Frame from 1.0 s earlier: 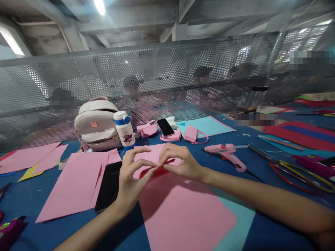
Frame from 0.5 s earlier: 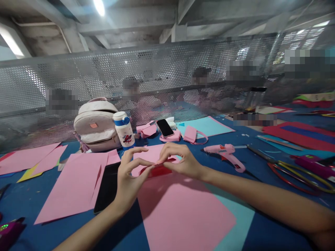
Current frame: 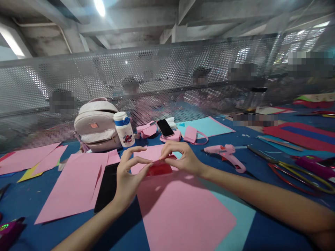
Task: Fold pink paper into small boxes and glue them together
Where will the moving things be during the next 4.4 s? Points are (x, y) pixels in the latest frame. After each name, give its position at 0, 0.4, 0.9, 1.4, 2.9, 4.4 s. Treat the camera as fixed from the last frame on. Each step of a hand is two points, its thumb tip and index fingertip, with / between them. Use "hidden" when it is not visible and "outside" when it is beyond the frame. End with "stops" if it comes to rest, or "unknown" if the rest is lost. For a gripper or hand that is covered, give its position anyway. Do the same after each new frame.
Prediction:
left hand: (150, 161)/(151, 163) (153, 164)/(154, 166) (151, 162)/(153, 164) (149, 159)/(151, 161) (154, 167)/(152, 170) (125, 223)/(140, 212)

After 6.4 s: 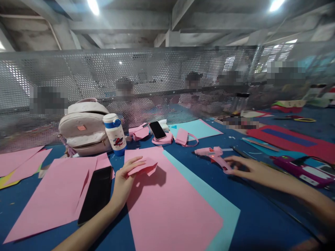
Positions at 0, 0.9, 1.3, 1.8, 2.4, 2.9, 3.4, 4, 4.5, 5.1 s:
pink hot glue gun: (215, 155) (187, 171) (185, 166) (185, 169) (184, 167) (184, 166) (183, 162) stops
left hand: (139, 167)/(145, 163) (134, 178)/(145, 165) (133, 181)/(147, 167) (134, 179)/(147, 166) (134, 179)/(147, 166) (135, 177)/(146, 166) (134, 179)/(147, 166) (134, 177)/(147, 166) (135, 175)/(146, 166) (136, 174)/(146, 166)
right hand: (222, 167)/(218, 164) (186, 184)/(179, 190) (189, 181)/(183, 187) (188, 185)/(184, 190) (187, 181)/(185, 189) (188, 179)/(186, 192) (187, 176)/(191, 189) (186, 174)/(195, 189) (187, 173)/(197, 191) (187, 174)/(199, 190)

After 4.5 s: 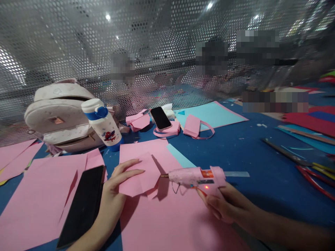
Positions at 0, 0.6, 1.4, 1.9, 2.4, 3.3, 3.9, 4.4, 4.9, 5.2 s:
folded pink paper box: (143, 176) (143, 176) (143, 177) (143, 177) (143, 176) (141, 176) (138, 175) (138, 180) (140, 180) (141, 189)
pink hot glue gun: (203, 181) (203, 182) (202, 182) (204, 188) (205, 195) (204, 175) (244, 151) (265, 165) (262, 163) (262, 163)
left hand: (128, 184)/(143, 173) (130, 183)/(143, 172) (128, 187)/(142, 173) (127, 189)/(143, 172) (126, 190)/(142, 172) (127, 186)/(141, 171) (124, 186)/(139, 172) (126, 187)/(138, 175) (128, 189)/(140, 177) (133, 192)/(142, 181)
right hand: (205, 194)/(219, 217) (206, 195)/(222, 214) (207, 197)/(220, 215) (207, 203)/(215, 217) (207, 209)/(214, 220) (202, 184)/(201, 197) (231, 156)/(217, 157) (256, 171)/(261, 175) (225, 219)/(217, 205) (159, 189)/(155, 181)

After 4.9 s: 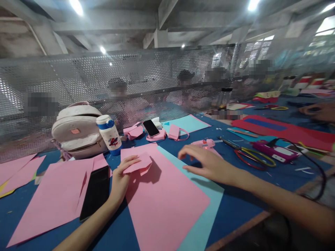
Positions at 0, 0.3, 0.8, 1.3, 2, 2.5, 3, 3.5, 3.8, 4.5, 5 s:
folded pink paper box: (140, 164) (141, 164) (149, 169) (150, 167) (151, 167) (152, 168) (152, 168) (153, 169) (153, 170) stops
left hand: (132, 171)/(140, 161) (136, 169)/(141, 162) (146, 173)/(148, 162) (138, 167)/(137, 165) (137, 166)/(138, 168) (140, 168)/(141, 171) (140, 169)/(140, 173) (141, 170)/(141, 174) (140, 170)/(140, 176) (139, 171)/(142, 177) (140, 174)/(143, 179)
right hand: (183, 166)/(180, 161) (152, 161)/(149, 156) (155, 156)/(155, 158) (155, 157)/(154, 160) (153, 159)/(154, 161) (154, 160)/(155, 162) (154, 160)/(155, 163) (155, 161)/(157, 163) (155, 161)/(157, 164) stops

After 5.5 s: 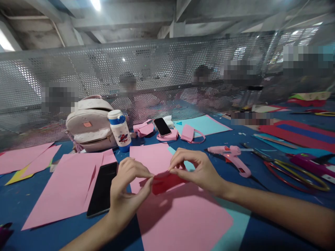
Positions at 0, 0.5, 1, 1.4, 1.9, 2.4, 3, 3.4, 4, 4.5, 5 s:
left hand: (150, 175)/(153, 179) (158, 175)/(159, 177) (160, 180)/(160, 185) (160, 179)/(161, 184) (161, 181)/(160, 186) (162, 180)/(161, 183) (162, 180)/(162, 184) (162, 180)/(162, 184) (163, 181)/(162, 185) (162, 179)/(162, 183) (161, 177)/(163, 180)
right hand: (169, 169)/(171, 172) (168, 174)/(169, 177) (167, 177)/(170, 179) (168, 179)/(169, 181) (167, 180)/(169, 180) (166, 181)/(169, 182) (166, 180)/(168, 182) (167, 180)/(168, 182) (166, 180)/(169, 182) (167, 179)/(167, 181) (167, 177)/(169, 180)

